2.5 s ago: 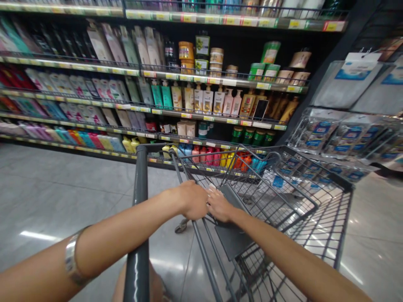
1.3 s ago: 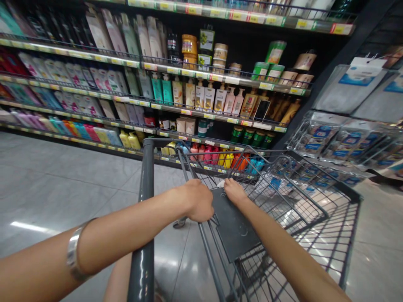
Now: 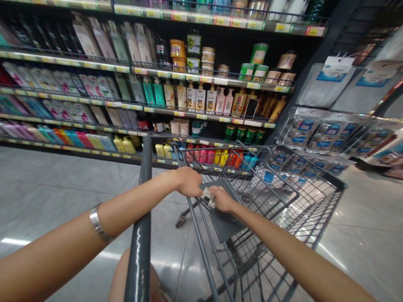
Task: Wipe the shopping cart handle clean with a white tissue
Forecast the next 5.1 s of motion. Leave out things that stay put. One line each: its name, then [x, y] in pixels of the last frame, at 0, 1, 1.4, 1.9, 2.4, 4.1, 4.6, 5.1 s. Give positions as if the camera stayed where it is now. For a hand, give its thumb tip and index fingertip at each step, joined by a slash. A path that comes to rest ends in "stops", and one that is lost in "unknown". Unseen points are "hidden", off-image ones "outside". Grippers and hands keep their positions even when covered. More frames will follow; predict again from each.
gray wire shopping cart: [244, 214] [244, 213] [243, 213] [244, 214] [242, 214] [248, 213] [243, 204] [238, 193]
crumpled white tissue: [208, 197] [210, 188] [203, 198] [204, 200] [212, 194] [225, 244] [206, 213] [211, 238]
left hand: [201, 192]/[193, 192] [198, 187]/[193, 191] [200, 190]/[194, 190] [199, 189]/[194, 190] [199, 187]/[192, 191] [203, 180]/[200, 184] [194, 241]/[195, 242] [191, 237]/[190, 241]
right hand: [214, 202]/[205, 197] [207, 198]/[206, 190] [205, 203]/[197, 201] [210, 210]/[203, 210] [210, 200]/[209, 199] [227, 265]/[220, 258] [201, 232]/[196, 223] [214, 249]/[202, 245]

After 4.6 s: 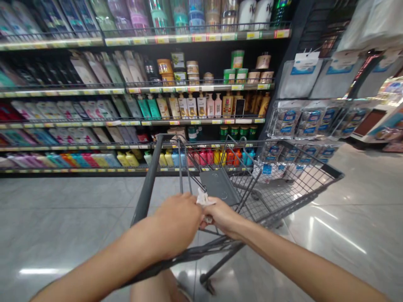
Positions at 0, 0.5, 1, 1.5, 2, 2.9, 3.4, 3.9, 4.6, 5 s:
crumpled white tissue: [204, 200] [211, 221] [254, 211] [258, 207] [221, 231] [225, 232] [234, 228] [244, 229] [217, 226] [216, 227]
left hand: [196, 221]/[198, 224] [195, 222]/[195, 227] [209, 226]/[203, 233] [206, 221]/[200, 233] [190, 221]/[185, 235] [209, 215]/[203, 227] [197, 221]/[187, 227] [200, 222]/[187, 228] [200, 219]/[189, 226] [199, 220]/[189, 225]
right hand: [202, 215]/[197, 209] [214, 228]/[205, 227] [255, 210]/[257, 217] [261, 206]/[259, 216] [225, 232]/[216, 234] [224, 233]/[227, 226] [234, 226]/[235, 222] [240, 223]/[241, 227] [213, 230]/[219, 223] [206, 233]/[219, 222]

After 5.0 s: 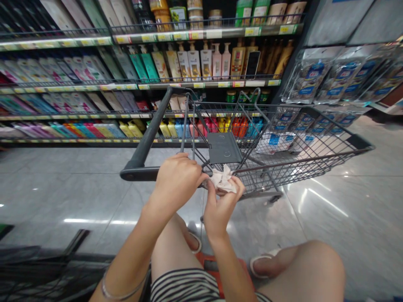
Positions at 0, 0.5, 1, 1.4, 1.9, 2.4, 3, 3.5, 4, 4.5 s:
crumpled white tissue: [223, 180] [223, 188] [235, 192] [242, 196] [232, 194] [212, 192] [217, 197] [225, 197] [234, 196] [229, 198]
left hand: [206, 172]/[196, 177] [207, 173]/[195, 177] [208, 175]/[195, 179] [207, 175]/[196, 178] [206, 175]/[195, 177] [206, 169]/[197, 176] [206, 168]/[197, 176] [207, 204]/[214, 201] [213, 193]/[218, 191] [214, 189]/[216, 191]
right hand: [213, 184]/[226, 175] [222, 187]/[220, 182] [232, 191]/[233, 189] [238, 194]/[242, 191] [228, 190]/[234, 191] [209, 190]/[210, 183] [215, 196]/[212, 190] [225, 200]/[223, 194] [229, 193]/[233, 194] [223, 193]/[226, 194]

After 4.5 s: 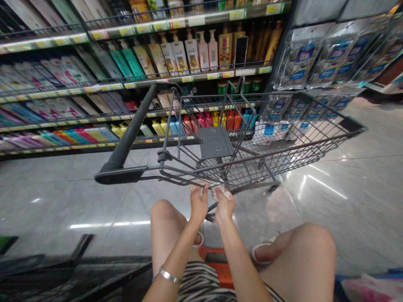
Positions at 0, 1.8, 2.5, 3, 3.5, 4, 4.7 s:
crumpled white tissue: [223, 193] [235, 191] [228, 193] [222, 185] [227, 186] [228, 186] [237, 191]
right hand: [217, 188]/[221, 189] [231, 189]/[233, 191] [225, 191]/[226, 188] [219, 186]/[221, 178] [227, 188]/[225, 184] [230, 190]/[227, 187] [236, 192]/[236, 190]

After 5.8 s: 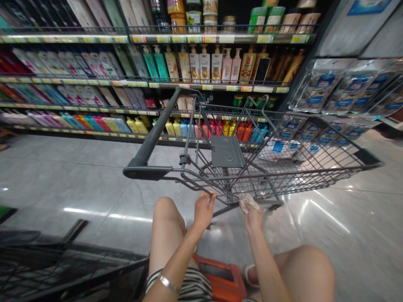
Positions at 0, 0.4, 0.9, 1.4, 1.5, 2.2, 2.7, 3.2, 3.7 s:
crumpled white tissue: [248, 202] [258, 202] [247, 200] [243, 199] [241, 198] [245, 199] [249, 199] [244, 196] [248, 187]
left hand: [215, 195]/[217, 196] [208, 205]/[207, 203] [228, 197]/[227, 188] [228, 189]/[230, 189] stops
right hand: [244, 200]/[246, 199] [256, 204]/[260, 200] [243, 201]/[243, 197] [237, 197]/[239, 197] [236, 197]/[238, 195] [241, 197]/[244, 199] [245, 196]/[248, 197] [240, 194]/[243, 194] [243, 185]/[246, 185]

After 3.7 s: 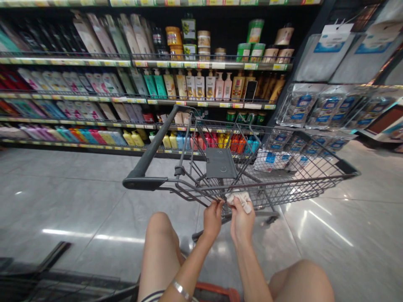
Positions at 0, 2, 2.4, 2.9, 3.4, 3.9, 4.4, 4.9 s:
crumpled white tissue: [241, 200] [250, 211] [247, 211] [246, 210] [242, 200] [247, 196] [246, 202] [240, 209]
left hand: [221, 202]/[224, 202] [221, 204]/[224, 205] [221, 204]/[224, 205] [220, 204]/[223, 204] [217, 213]/[217, 206] [234, 196]/[235, 192] [229, 194]/[232, 195] [219, 198]/[222, 199]
right hand: [236, 197]/[239, 198] [247, 209]/[249, 208] [245, 209]/[249, 208] [243, 207]/[248, 208] [241, 198]/[242, 197] [246, 198]/[244, 197] [245, 203]/[245, 203] [240, 210]/[241, 212]

